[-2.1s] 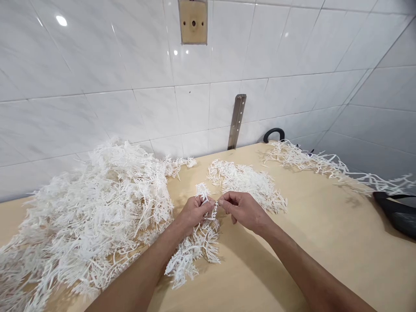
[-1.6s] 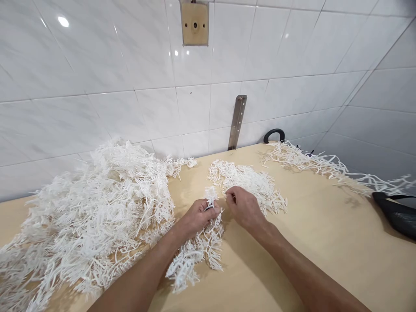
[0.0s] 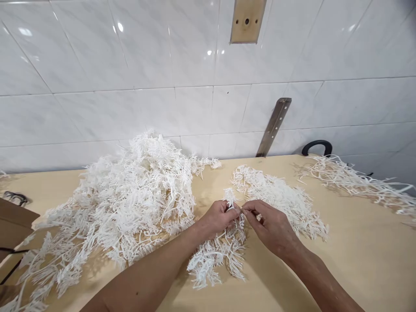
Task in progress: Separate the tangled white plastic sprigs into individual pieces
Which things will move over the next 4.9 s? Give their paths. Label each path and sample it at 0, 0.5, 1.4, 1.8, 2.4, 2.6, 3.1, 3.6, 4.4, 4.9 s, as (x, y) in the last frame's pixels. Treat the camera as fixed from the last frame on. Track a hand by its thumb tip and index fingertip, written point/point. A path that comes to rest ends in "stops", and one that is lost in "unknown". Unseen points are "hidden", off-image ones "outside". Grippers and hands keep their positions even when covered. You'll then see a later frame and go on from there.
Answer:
left hand: (249, 209)/(237, 219) (248, 211)/(236, 219) (249, 208)/(237, 214) (250, 206)/(235, 213) (250, 207)/(235, 215) (249, 206)/(236, 211) (247, 205)/(235, 212) (247, 204)/(233, 212) (245, 207)/(237, 214) (239, 200)/(233, 205)
right hand: (247, 211)/(244, 215) (249, 207)/(247, 209) (246, 210)/(240, 212) (246, 210)/(242, 213) (245, 210)/(242, 214) (260, 203)/(258, 207) (251, 207)/(247, 206) (247, 210)/(243, 211) (245, 212)/(243, 216) (265, 201)/(264, 204)

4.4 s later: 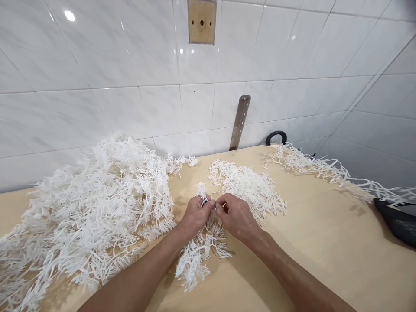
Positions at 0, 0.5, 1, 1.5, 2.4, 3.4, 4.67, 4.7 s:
left hand: (219, 200)/(213, 207) (213, 193)/(209, 199) (215, 195)/(210, 203) (218, 196)/(208, 206) (221, 201)/(207, 210) stops
right hand: (220, 204)/(219, 208) (236, 191)/(237, 194) (228, 195)/(224, 194) (216, 202)/(216, 206) stops

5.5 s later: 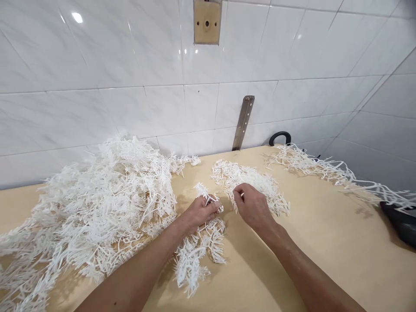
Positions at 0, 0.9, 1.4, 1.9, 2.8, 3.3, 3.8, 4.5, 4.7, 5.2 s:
left hand: (226, 202)/(216, 210) (223, 200)/(212, 210) (221, 200)/(213, 211) (218, 201)/(214, 213) (217, 194)/(213, 204) (218, 194)/(210, 206) (217, 196)/(214, 206) (225, 206)/(222, 207) (226, 209)/(221, 210) (231, 211)/(218, 223)
right hand: (238, 193)/(235, 194) (220, 200)/(219, 203) (221, 203)/(220, 207) (223, 206)/(222, 211) (224, 197)/(221, 195) (221, 201)/(218, 204) (227, 199)/(226, 203) (232, 190)/(230, 189) (223, 196)/(223, 194) (221, 198)/(220, 202)

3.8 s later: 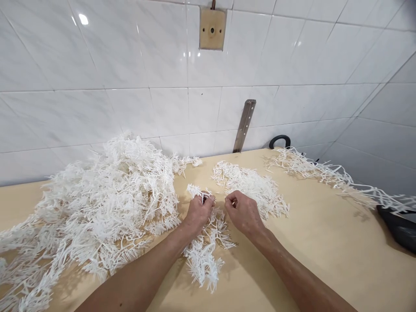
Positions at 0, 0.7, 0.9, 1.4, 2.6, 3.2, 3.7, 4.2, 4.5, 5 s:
left hand: (220, 196)/(216, 206) (228, 207)/(224, 208) (228, 209)/(223, 211) (233, 211)/(220, 223) (228, 208)/(228, 217) (226, 204)/(219, 207) (225, 201)/(220, 201) (225, 202)/(216, 199) (224, 200)/(216, 197) (223, 198)/(215, 200)
right hand: (229, 200)/(228, 204) (234, 191)/(232, 191) (225, 197)/(225, 195) (223, 199)/(222, 203) (231, 203)/(222, 190) (230, 203)/(226, 200) (229, 198)/(233, 206) (229, 196)/(232, 203) (226, 202)/(226, 203) (226, 203)/(227, 205)

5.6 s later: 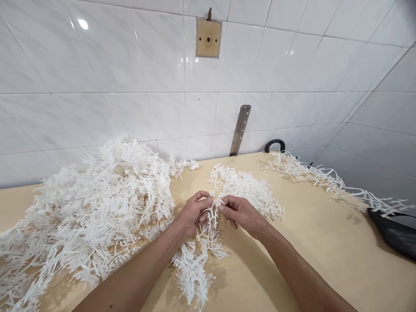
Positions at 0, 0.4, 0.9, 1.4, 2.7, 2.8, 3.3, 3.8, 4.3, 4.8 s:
left hand: (215, 199)/(209, 199) (217, 202)/(211, 200) (216, 201)/(208, 201) (215, 202)/(209, 203) (212, 200)/(207, 202) (212, 199)/(207, 202) (215, 199)/(212, 203) (217, 200)/(214, 205) (219, 205)/(214, 210) (223, 206)/(218, 211)
right hand: (219, 209)/(222, 213) (220, 205)/(224, 210) (222, 203)/(226, 208) (223, 204)/(227, 208) (223, 204)/(227, 208) (223, 204)/(227, 209) (221, 204)/(225, 209) (219, 211)/(224, 212) (227, 199)/(223, 197) (224, 201)/(223, 208)

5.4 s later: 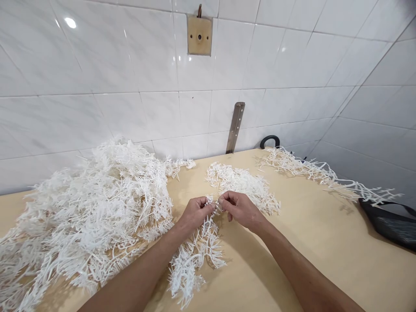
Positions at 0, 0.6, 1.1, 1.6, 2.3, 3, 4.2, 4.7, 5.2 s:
right hand: (220, 201)/(220, 206) (231, 192)/(229, 197) (241, 187)/(239, 186) (220, 200)/(216, 201) (218, 201)/(213, 202) (220, 201)/(217, 203) (220, 202)/(215, 203) (227, 198)/(224, 202) (221, 199)/(218, 198)

